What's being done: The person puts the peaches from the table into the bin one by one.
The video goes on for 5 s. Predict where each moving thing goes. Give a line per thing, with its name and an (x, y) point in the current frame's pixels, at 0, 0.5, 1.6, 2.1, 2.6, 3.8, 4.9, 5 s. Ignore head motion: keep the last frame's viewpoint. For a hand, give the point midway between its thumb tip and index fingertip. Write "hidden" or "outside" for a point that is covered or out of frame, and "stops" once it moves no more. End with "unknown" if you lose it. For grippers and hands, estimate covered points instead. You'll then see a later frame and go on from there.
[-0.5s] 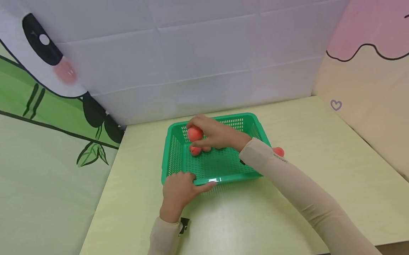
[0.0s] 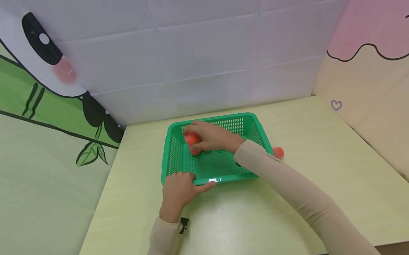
red peach: (192, 139) (189, 146) (191, 159) (190, 159) (190, 160) (191, 160) (188, 165) (188, 165)
left hand: (196, 186) (197, 186) (197, 186) (197, 186) (197, 186) (197, 186) (191, 193) (191, 193)
right hand: (182, 143) (182, 147) (183, 160) (182, 160) (181, 161) (184, 159) (222, 138) (233, 135)

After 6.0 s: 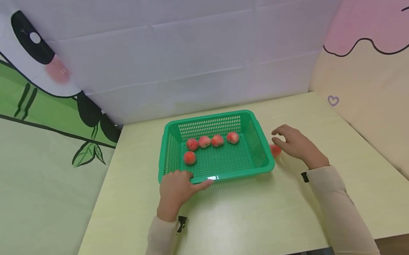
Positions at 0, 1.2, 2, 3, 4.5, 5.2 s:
red peach: (275, 150) (273, 150) hidden (279, 132) (218, 112) (201, 131)
right hand: (266, 138) (260, 154) (272, 149) (268, 135) (203, 118) (193, 137)

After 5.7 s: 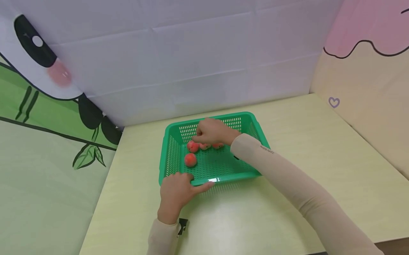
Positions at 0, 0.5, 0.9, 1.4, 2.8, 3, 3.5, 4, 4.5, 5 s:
red peach: (201, 134) (200, 135) (200, 141) (201, 143) (202, 150) (202, 151) (201, 153) (202, 154) stops
right hand: (194, 139) (192, 141) (195, 144) (195, 146) (195, 150) (196, 152) (196, 154) (197, 156) stops

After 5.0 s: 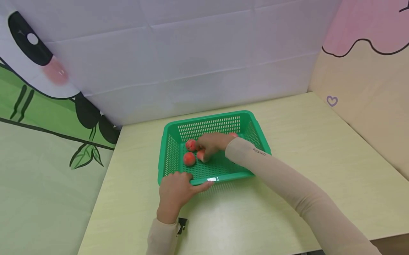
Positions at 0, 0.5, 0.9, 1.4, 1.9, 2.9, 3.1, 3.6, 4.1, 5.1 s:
right hand: (198, 156) (198, 156) (198, 156) (198, 153) (200, 142) (264, 104) (271, 108) (266, 132) (254, 146) unknown

